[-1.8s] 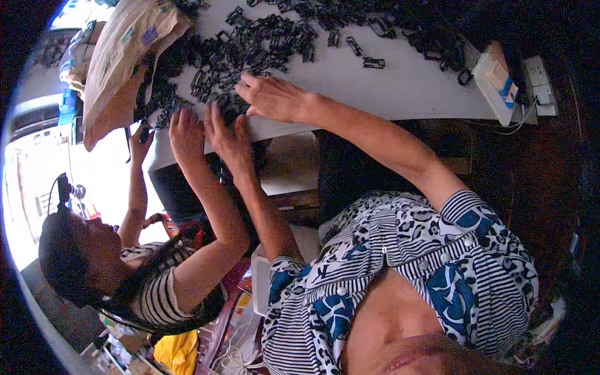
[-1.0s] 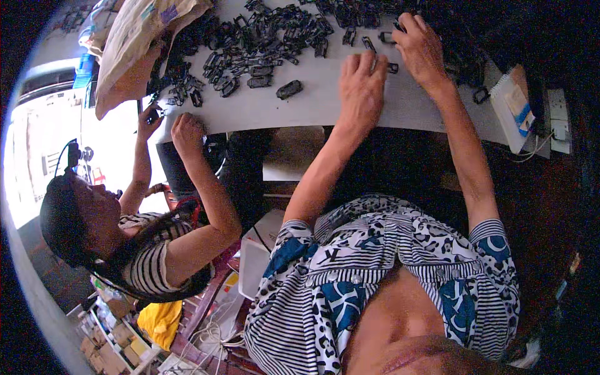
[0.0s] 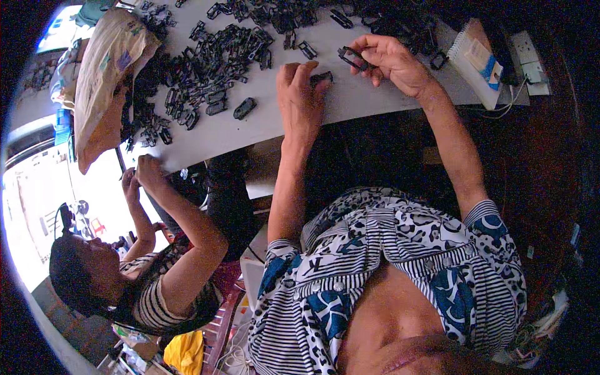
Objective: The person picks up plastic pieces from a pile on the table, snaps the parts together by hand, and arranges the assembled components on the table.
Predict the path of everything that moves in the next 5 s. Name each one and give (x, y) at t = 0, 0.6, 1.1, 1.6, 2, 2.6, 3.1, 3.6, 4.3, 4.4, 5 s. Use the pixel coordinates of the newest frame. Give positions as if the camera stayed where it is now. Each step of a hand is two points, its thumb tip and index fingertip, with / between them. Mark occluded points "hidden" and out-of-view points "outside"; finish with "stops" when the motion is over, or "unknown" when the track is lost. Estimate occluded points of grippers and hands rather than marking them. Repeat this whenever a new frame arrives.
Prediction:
black plastic buckle piece: (321, 79) (325, 77) (320, 82) (328, 85) (342, 87) stops
black plastic buckle frame: (353, 58) (333, 57) (327, 79) hidden hidden hidden hidden hidden hidden hidden hidden
black plastic buckle piece: (307, 50) (307, 50) (307, 50) (307, 50) (307, 43) (302, 48) (305, 53) (314, 67) (323, 59) (323, 61) (323, 65)
black plastic buckle frame: (341, 19) (341, 19) (341, 19) (341, 19) (336, 22) (357, 58) (351, 73) (345, 82) (330, 57) stops
left hand: (324, 84)/(316, 68) (321, 79)/(311, 68) (317, 91)/(312, 75) (311, 93)/(311, 75) (319, 57)/(318, 46) (295, 54)/(298, 39) (305, 61)/(299, 49) (297, 86)/(290, 75) (316, 70)/(310, 54) (317, 67)/(312, 54) (318, 76)/(312, 60)
right hand: (361, 52)/(348, 51) (339, 70)/(333, 49) (341, 84)/(332, 67) (347, 79)/(338, 67) (349, 34)/(348, 28) (370, 73)/(368, 67) (362, 71)/(354, 60) (357, 89)/(352, 78) (338, 62)/(330, 45) (337, 60)/(332, 48) (336, 66)/(330, 51)

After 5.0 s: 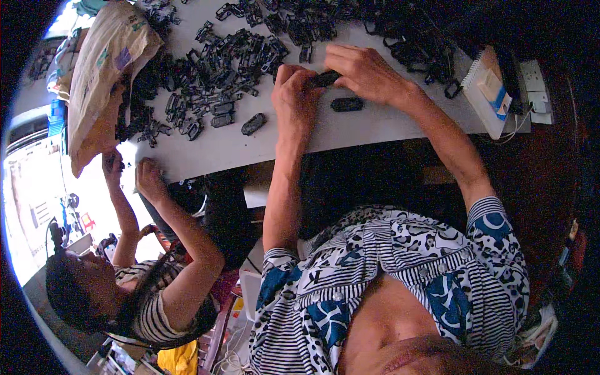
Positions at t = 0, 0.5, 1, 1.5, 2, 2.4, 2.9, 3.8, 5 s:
black plastic buckle frame: (330, 77) (324, 74) (326, 73) (324, 75) (352, 61) hidden hidden hidden hidden
black plastic buckle piece: hidden hidden hidden hidden (298, 51) (298, 51) (298, 51) (298, 51) (321, 61)
left hand: (318, 91)/(313, 76) (316, 89)/(311, 76) (316, 91)/(307, 72) (317, 89)/(309, 72) (315, 91)/(307, 75) (316, 89)/(310, 73) (317, 93)/(309, 74) (307, 74)/(297, 59) (311, 72)/(308, 58)
right hand: (336, 82)/(331, 67) (334, 78)/(326, 60) (337, 80)/(329, 62) (331, 81)/(327, 67) (360, 57)/(346, 41) (351, 67)/(341, 53) (332, 84)/(328, 71) (348, 48)/(351, 39) (358, 54)/(354, 38)

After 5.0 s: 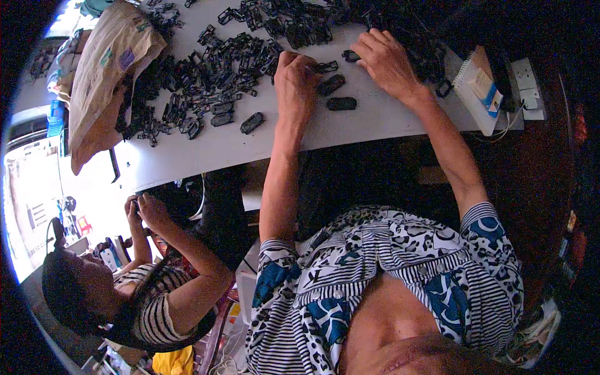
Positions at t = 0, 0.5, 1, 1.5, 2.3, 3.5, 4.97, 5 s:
black plastic buckle piece: (324, 67) (323, 69) (329, 74) (342, 74) stops
black plastic buckle piece: hidden hidden hidden hidden (323, 27) (327, 51) stops
left hand: (315, 77)/(312, 64) (319, 78)/(314, 64) (324, 81)/(325, 66) (290, 30)/(288, 22) (322, 28)/(321, 25) (328, 56)/(324, 40) (317, 62)/(313, 47) (317, 62)/(313, 48)
right hand: (359, 61)/(355, 45) (336, 68)/(333, 60) (342, 76)/(338, 67) (331, 15)/(332, 10) (362, 6)/(359, 4) outside (337, 49)/(331, 32) (337, 50)/(330, 33)

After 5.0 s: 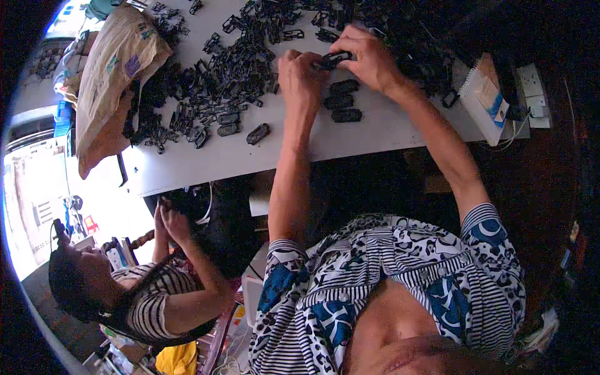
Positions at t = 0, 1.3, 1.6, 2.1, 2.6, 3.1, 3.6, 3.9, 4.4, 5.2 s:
black plastic buckle piece: (330, 61) (340, 70) (340, 70) (340, 70) (340, 70) (340, 70) (339, 69) (340, 84) stops
black plastic buckle piece: (293, 35) (301, 35) (319, 44) (328, 49) (333, 47) (337, 48) (335, 55) (344, 72) stops
left hand: (322, 74)/(318, 60) (297, 39)/(300, 32) (320, 50)/(318, 40) (321, 47)/(317, 39) (314, 53)/(318, 46) (314, 56)/(318, 47) (335, 73)/(330, 62) (318, 53)/(323, 45) (314, 29)/(305, 20) (319, 31)/(314, 26)
right hand: (340, 62)/(334, 46) (359, 36)/(350, 24) (336, 46)/(320, 31) (354, 43)/(349, 29) (342, 49)/(331, 36) (347, 44)/(335, 36) (348, 53)/(337, 45) (350, 51)/(345, 48) (330, 26)/(334, 20) (343, 4)/(344, 10)

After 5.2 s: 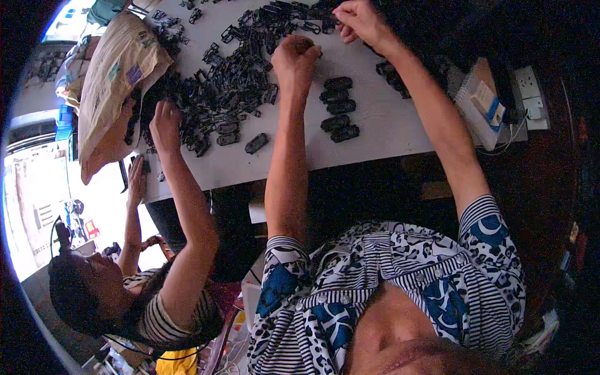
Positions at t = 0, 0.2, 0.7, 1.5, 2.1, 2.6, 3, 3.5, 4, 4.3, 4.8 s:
left hand: (314, 44)/(310, 40) (319, 57)/(318, 46) (325, 66)/(318, 54) (311, 54)/(310, 42) (324, 36)/(322, 34) (313, 61)/(304, 52) (320, 69)/(307, 60) (316, 74)/(310, 57) (317, 74)/(314, 60) stops
right hand: (337, 17)/(338, 22) (365, 31)/(364, 25) (365, 49)/(364, 43) (365, 40)/(350, 38) (337, 49)/(331, 34) (360, 50)/(354, 49) (356, 65)/(368, 57) (359, 55)/(364, 44) (340, 65)/(333, 52) (339, 63)/(332, 55) (337, 64)/(339, 59)

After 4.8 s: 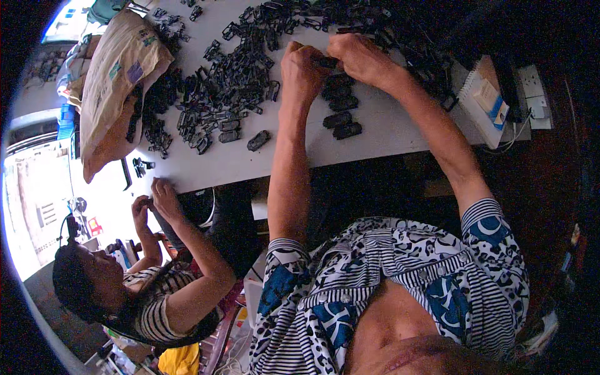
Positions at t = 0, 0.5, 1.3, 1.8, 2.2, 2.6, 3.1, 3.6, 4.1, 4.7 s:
black plastic buckle piece: (326, 63) (337, 71) stops
black plastic buckle piece: hidden hidden (325, 39) (323, 42) (332, 39) (324, 40) (321, 43) (322, 46) (324, 54) (337, 86)
left hand: (323, 69)/(320, 56) (318, 55)/(331, 41) (324, 43)/(325, 38) (313, 41)/(317, 37) (328, 39)/(327, 36) (311, 49)/(305, 37) (307, 48)/(305, 41) (308, 52)/(307, 44) (303, 57)/(300, 44) (336, 173)/(328, 154)
right hand: (339, 60)/(340, 55) (374, 45)/(375, 39) (353, 43)/(351, 36) (353, 48)/(348, 39) (343, 41)/(338, 27) (334, 39)/(333, 24) (335, 44)/(329, 31) (332, 36)/(326, 34) (327, 45)/(324, 42) (339, 99)/(330, 78)

